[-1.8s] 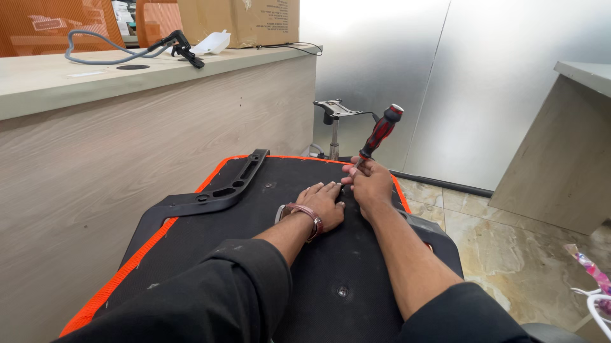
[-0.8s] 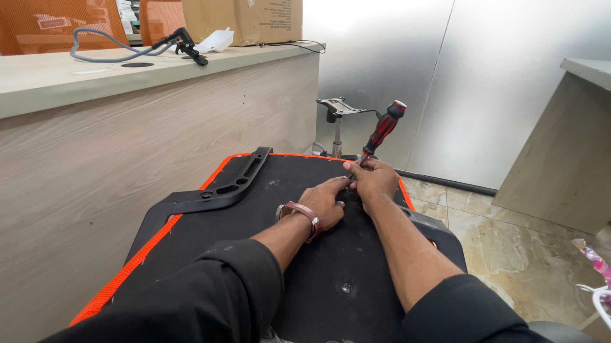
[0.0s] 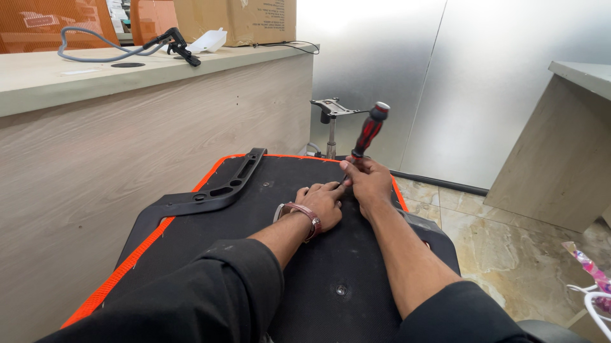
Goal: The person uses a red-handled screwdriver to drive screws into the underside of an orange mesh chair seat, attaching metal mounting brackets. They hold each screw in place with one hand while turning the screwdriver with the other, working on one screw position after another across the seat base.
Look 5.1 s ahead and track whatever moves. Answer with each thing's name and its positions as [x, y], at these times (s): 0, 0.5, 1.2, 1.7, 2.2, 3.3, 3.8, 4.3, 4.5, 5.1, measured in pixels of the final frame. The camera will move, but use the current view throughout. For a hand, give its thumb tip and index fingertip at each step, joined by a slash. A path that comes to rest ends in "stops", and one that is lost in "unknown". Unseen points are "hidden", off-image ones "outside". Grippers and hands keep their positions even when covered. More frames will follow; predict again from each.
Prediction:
red and black screwdriver: [363, 142] [375, 147] [383, 151] [384, 155] [372, 149] [370, 141] [374, 145] [375, 145] [380, 151] [375, 148]
right hand: [342, 162]/[345, 159] [345, 165]/[352, 167] [366, 146]/[375, 147] [362, 151]/[377, 163] [358, 143]/[374, 141] [357, 139]/[371, 142] [356, 139]/[375, 147] [360, 146]/[380, 146] [366, 146]/[386, 147] [359, 150]/[373, 136]

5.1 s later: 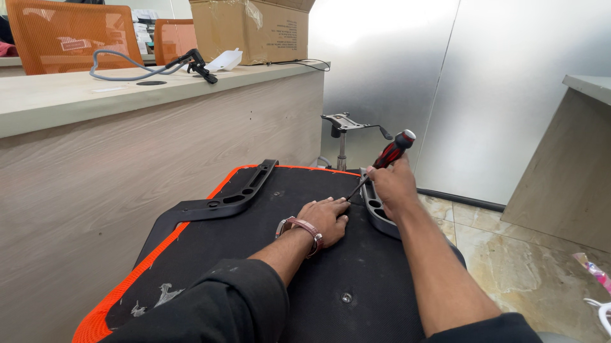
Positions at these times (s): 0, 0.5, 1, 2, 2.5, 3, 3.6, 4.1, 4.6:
red and black screwdriver: [382, 162] [381, 161] [379, 161] [375, 161] [377, 161] [369, 159] stops
right hand: [366, 164]/[380, 151] [362, 165]/[385, 157] [360, 164]/[379, 172] [358, 156]/[379, 162] [359, 159]/[381, 166] [353, 163]/[373, 162] [354, 161]/[373, 167] [354, 161]/[375, 163] [359, 162]/[375, 160]

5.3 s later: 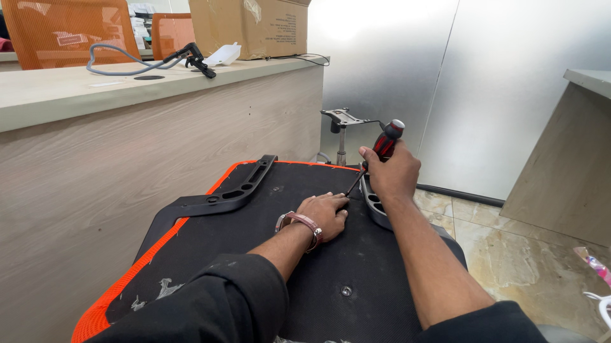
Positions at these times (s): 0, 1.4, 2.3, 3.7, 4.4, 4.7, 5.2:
red and black screwdriver: [377, 155] [368, 151] [369, 122] [385, 180] [384, 191] [388, 192] [385, 196]
orange mesh chair seat with black underside: [289, 240] [289, 240] [289, 240] [304, 222] stops
left hand: [345, 212]/[346, 200] [345, 212]/[347, 200] [342, 225]/[346, 210] [354, 261]/[349, 240] [362, 263]/[357, 253] [359, 261]/[362, 247] [366, 270]/[365, 256]
right hand: [363, 151]/[380, 156] [359, 158]/[363, 148] [353, 127]/[359, 122] [377, 178]/[378, 175] [375, 191]/[381, 188] stops

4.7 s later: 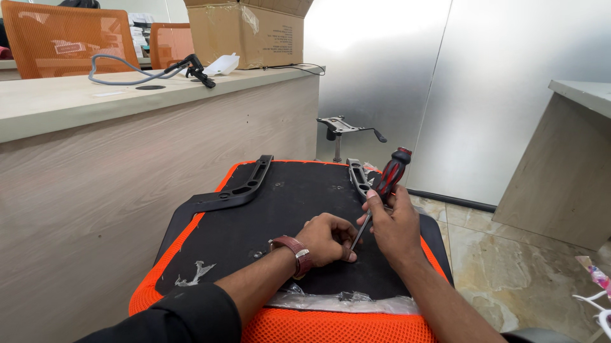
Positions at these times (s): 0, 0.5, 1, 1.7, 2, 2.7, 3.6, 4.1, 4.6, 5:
red and black screwdriver: [381, 193] [378, 197] [381, 196] [379, 198] [377, 198] [359, 193] [371, 193] [370, 193] [380, 195] [374, 190]
left hand: [354, 260]/[357, 246] [361, 268]/[360, 254] [358, 262]/[357, 251] [368, 257]/[358, 249] [366, 258]/[353, 255] [366, 259]/[353, 255] [364, 251]/[364, 245] [364, 260]/[360, 251] [366, 261]/[356, 254] [362, 259]/[359, 248]
right hand: [371, 191]/[374, 192] [370, 193]/[372, 191] [369, 192]/[372, 192] [377, 169]/[374, 198] [367, 175]/[367, 197] [365, 191]/[353, 186] [377, 186]/[368, 181] [372, 191]/[371, 181] [369, 190]/[371, 188] [365, 190]/[367, 183]

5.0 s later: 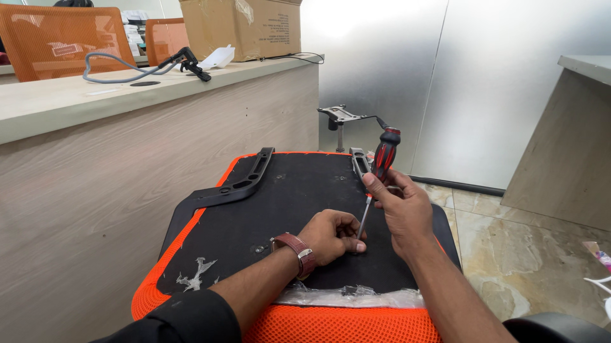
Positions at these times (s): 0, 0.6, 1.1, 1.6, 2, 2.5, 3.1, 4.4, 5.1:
red and black screwdriver: [376, 179] [376, 182] [357, 182] [381, 185] [374, 181] [377, 178] [380, 181] [338, 183] [368, 182]
right hand: [367, 179]/[369, 172] [362, 185]/[366, 179] [350, 179]/[348, 181] [369, 195]/[373, 178] [361, 191]/[364, 183] [367, 188]/[365, 179] [371, 189]/[375, 173] [353, 192]/[355, 162] [359, 175]/[367, 164]

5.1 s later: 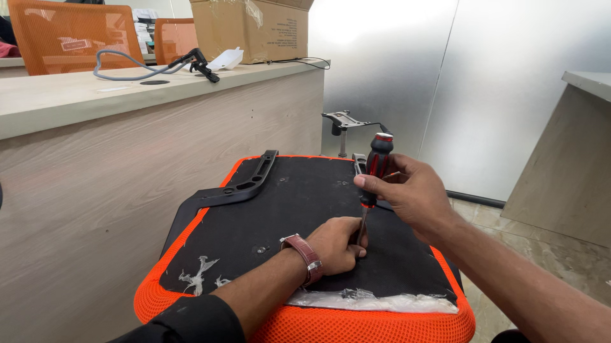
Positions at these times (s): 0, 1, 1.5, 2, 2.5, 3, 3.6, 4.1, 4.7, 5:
red and black screwdriver: [370, 188] [374, 186] [378, 183] [380, 182] [385, 184] [385, 186] [380, 182] [377, 183] [368, 183] [374, 179]
left hand: [362, 254]/[360, 250] [367, 254]/[356, 249] [365, 247]/[364, 241] [367, 248]/[363, 242] [370, 249]/[365, 243] [370, 252]/[361, 245] [371, 232]/[374, 223] [372, 238]/[374, 226] [368, 235]/[377, 221] [369, 235]/[375, 228]
right hand: [362, 181]/[371, 170] [359, 200]/[368, 191] [364, 193]/[366, 187] [369, 192]/[370, 183] [372, 193]/[374, 182] [373, 195]/[374, 182] [371, 196]/[371, 188] [369, 194]/[367, 187] [380, 195]/[377, 170] [374, 194]/[372, 177]

